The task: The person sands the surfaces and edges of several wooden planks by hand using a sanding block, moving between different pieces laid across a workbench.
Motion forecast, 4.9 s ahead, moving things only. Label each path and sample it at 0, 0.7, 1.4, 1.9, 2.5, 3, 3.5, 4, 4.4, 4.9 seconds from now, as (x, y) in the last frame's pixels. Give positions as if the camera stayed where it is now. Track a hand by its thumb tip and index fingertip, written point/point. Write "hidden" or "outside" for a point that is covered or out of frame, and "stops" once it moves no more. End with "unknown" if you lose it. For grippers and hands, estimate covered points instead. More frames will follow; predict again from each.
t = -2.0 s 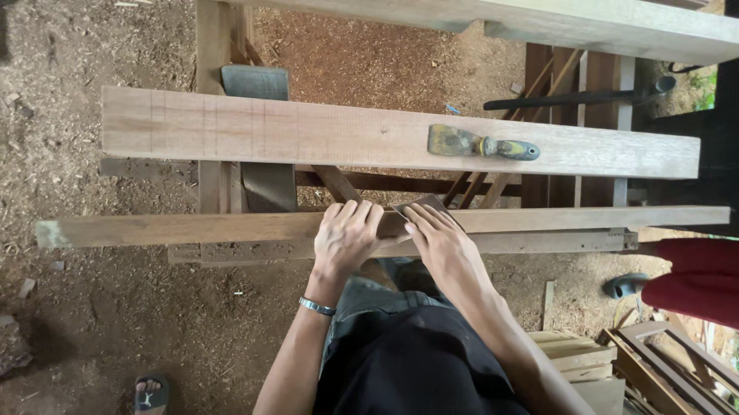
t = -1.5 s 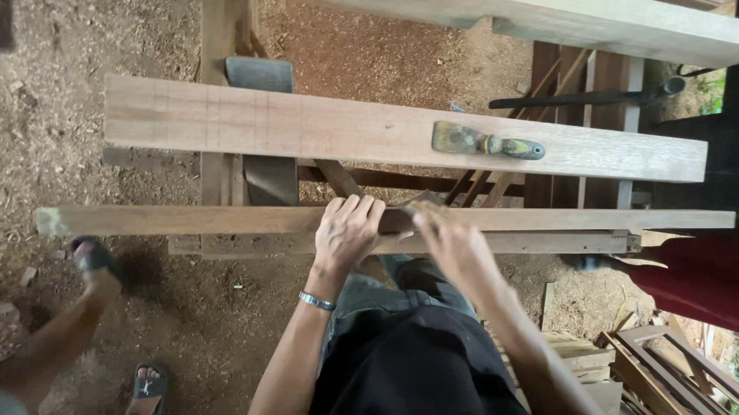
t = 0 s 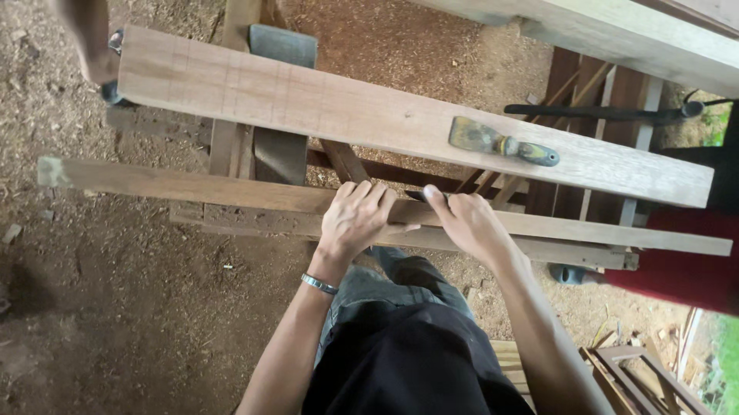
dark folded sandpaper piece: (430, 197) (447, 202) (465, 199) (464, 205) (449, 200) (487, 212) (487, 209) (482, 214) (498, 209) (502, 204)
left hand: (416, 229)/(382, 201) (395, 209)/(385, 197) (414, 223)/(382, 201) (416, 226)/(382, 202) (420, 232)/(381, 203) (418, 234)/(386, 202) (448, 236)/(424, 196) (451, 236)/(414, 209) (429, 232)/(412, 201) (417, 230)/(421, 201)
right hand: (428, 187)/(452, 227) (457, 192)/(481, 231) (485, 189)/(499, 232) (475, 204)/(491, 245) (459, 199)/(479, 239) (480, 232)/(484, 209) (469, 228)/(470, 202) (463, 224)/(467, 199) (491, 218)/(495, 199) (497, 212)/(498, 200)

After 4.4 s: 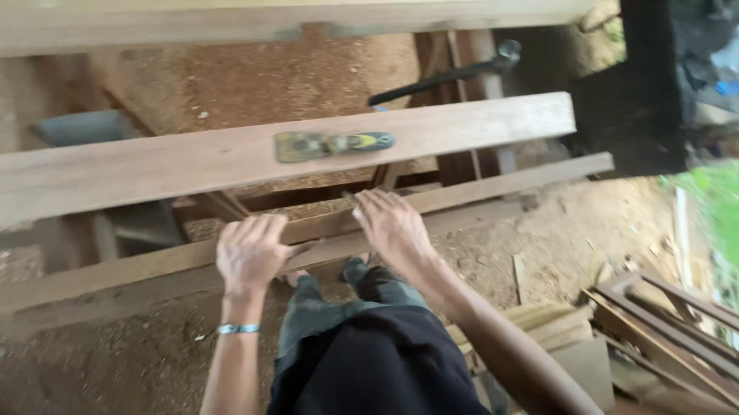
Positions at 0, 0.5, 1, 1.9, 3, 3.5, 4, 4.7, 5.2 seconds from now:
dark folded sandpaper piece: (364, 201) (370, 194) (343, 211) (388, 200) (385, 198) (379, 196) (387, 199) (388, 195) (394, 198)
left hand: (307, 246)/(279, 223) (297, 248)/(282, 220) (320, 246)/(279, 228) (321, 247)/(282, 226) (367, 235)/(335, 209) stops
right hand: (356, 211)/(360, 192) (363, 204)/(370, 191) (335, 221)/(339, 204) (390, 219)/(394, 209) (378, 206)/(382, 200) (373, 207)/(377, 196) (380, 211)/(381, 193) (381, 204)/(385, 193) (387, 211)/(387, 193)

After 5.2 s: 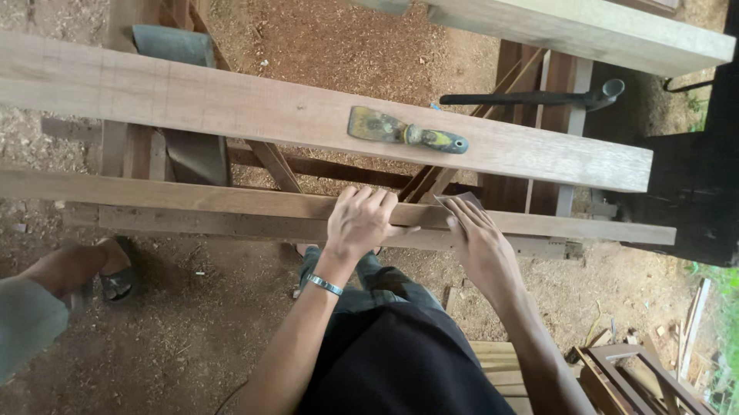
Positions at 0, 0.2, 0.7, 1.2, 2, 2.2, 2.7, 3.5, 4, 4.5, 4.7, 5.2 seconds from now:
dark folded sandpaper piece: (461, 205) (456, 201) (445, 204) (454, 207) (456, 202) (497, 203) (479, 199) (485, 198) (520, 209) (540, 220) stops
left hand: (420, 231)/(391, 198) (419, 231)/(393, 200) (418, 229)/(390, 203) (403, 219)/(390, 202) (394, 208)/(390, 199) (413, 234)/(389, 205) (404, 229)/(391, 200) (406, 227)/(384, 196) (410, 233)/(383, 196) (429, 249)/(401, 216) (435, 242)/(407, 214) (533, 252)/(522, 215)
right hand: (451, 217)/(453, 198) (448, 207)/(452, 198) (436, 203)/(441, 197) (447, 226)/(448, 203) (456, 212)/(459, 199) (496, 210)/(496, 214) (492, 202)/(499, 201) (512, 209)/(515, 203) (535, 217)/(527, 210) (549, 223)/(548, 215) (549, 227)/(537, 217) (547, 235)/(538, 220)

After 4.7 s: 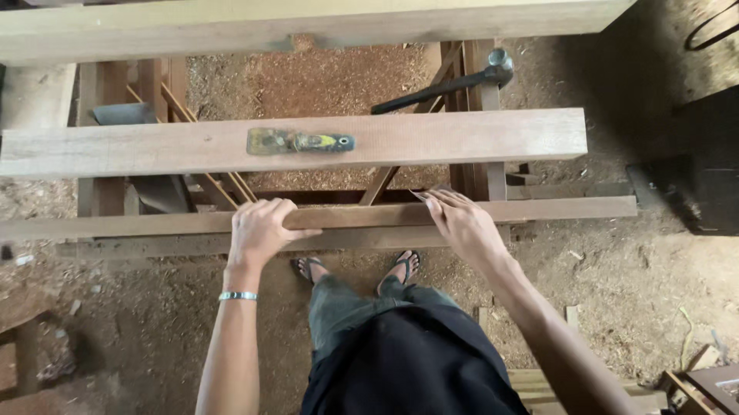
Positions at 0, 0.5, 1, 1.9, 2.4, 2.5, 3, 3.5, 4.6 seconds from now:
dark folded sandpaper piece: (431, 197) (453, 198) (456, 198) (440, 194) (472, 184) (514, 182) (552, 185) (550, 191) (558, 191)
left hand: (319, 233)/(289, 213) (435, 230)/(413, 194) (426, 227)/(410, 201) (408, 214)/(406, 205) (421, 231)/(404, 207) (427, 234)/(402, 214) (427, 231)/(399, 212) (428, 232)/(398, 211) (444, 232)/(423, 183)
right hand: (432, 200)/(435, 194) (461, 212)/(453, 199) (458, 217)/(450, 197) (445, 213)/(439, 202) (478, 199)/(469, 191) (514, 190)/(524, 168) (545, 193)/(538, 185) (553, 196)/(549, 189) (552, 210)/(554, 192)

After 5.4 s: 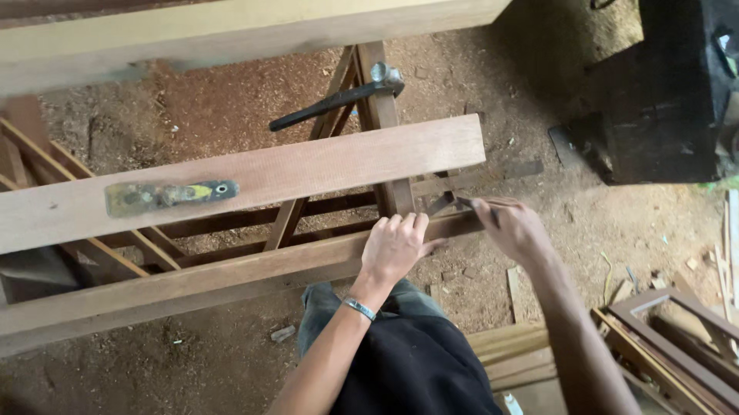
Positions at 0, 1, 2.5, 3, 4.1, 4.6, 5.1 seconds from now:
dark folded sandpaper piece: (471, 204) (467, 205) (502, 199) (519, 203) (486, 203) (478, 200) (451, 210)
left hand: (437, 244)/(414, 226) (440, 247)/(408, 226) (433, 247)/(400, 230) (432, 247)/(399, 229) (428, 246)/(398, 226) (429, 248)/(399, 231) (417, 248)/(403, 226)
right hand: (479, 207)/(478, 205) (474, 210)/(474, 214) (512, 213)/(493, 214) (528, 217)/(514, 197) (478, 198)/(473, 204) (476, 199)/(469, 194) (444, 209)/(444, 213)

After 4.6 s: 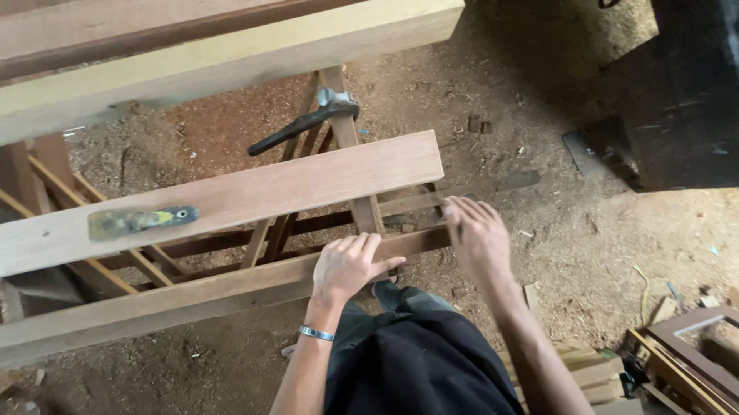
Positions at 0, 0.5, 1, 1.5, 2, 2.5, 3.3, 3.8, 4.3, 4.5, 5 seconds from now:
dark folded sandpaper piece: (455, 210) (430, 221) (406, 227) (396, 234) (342, 245) (303, 258) (294, 254) (300, 264) (289, 266) (289, 264) hidden
left hand: (401, 261)/(373, 245) (392, 262)/(377, 239) (377, 246)/(379, 234) (305, 293)/(273, 259) (301, 290)/(267, 274) (279, 273)/(270, 271) (291, 311)/(256, 262) (287, 295)/(288, 279) (276, 282)/(287, 266) (306, 287)/(284, 271) (356, 277)/(366, 264)
right hand: (449, 209)/(448, 204) (421, 221)/(425, 223) (408, 230)/(411, 220) (384, 236)/(398, 239) (339, 249)/(357, 244) (298, 273)/(307, 255) (297, 289)/(296, 261) (319, 293)/(301, 274) (340, 236)/(344, 221) (339, 233)/(347, 226) (355, 240)/(356, 227)

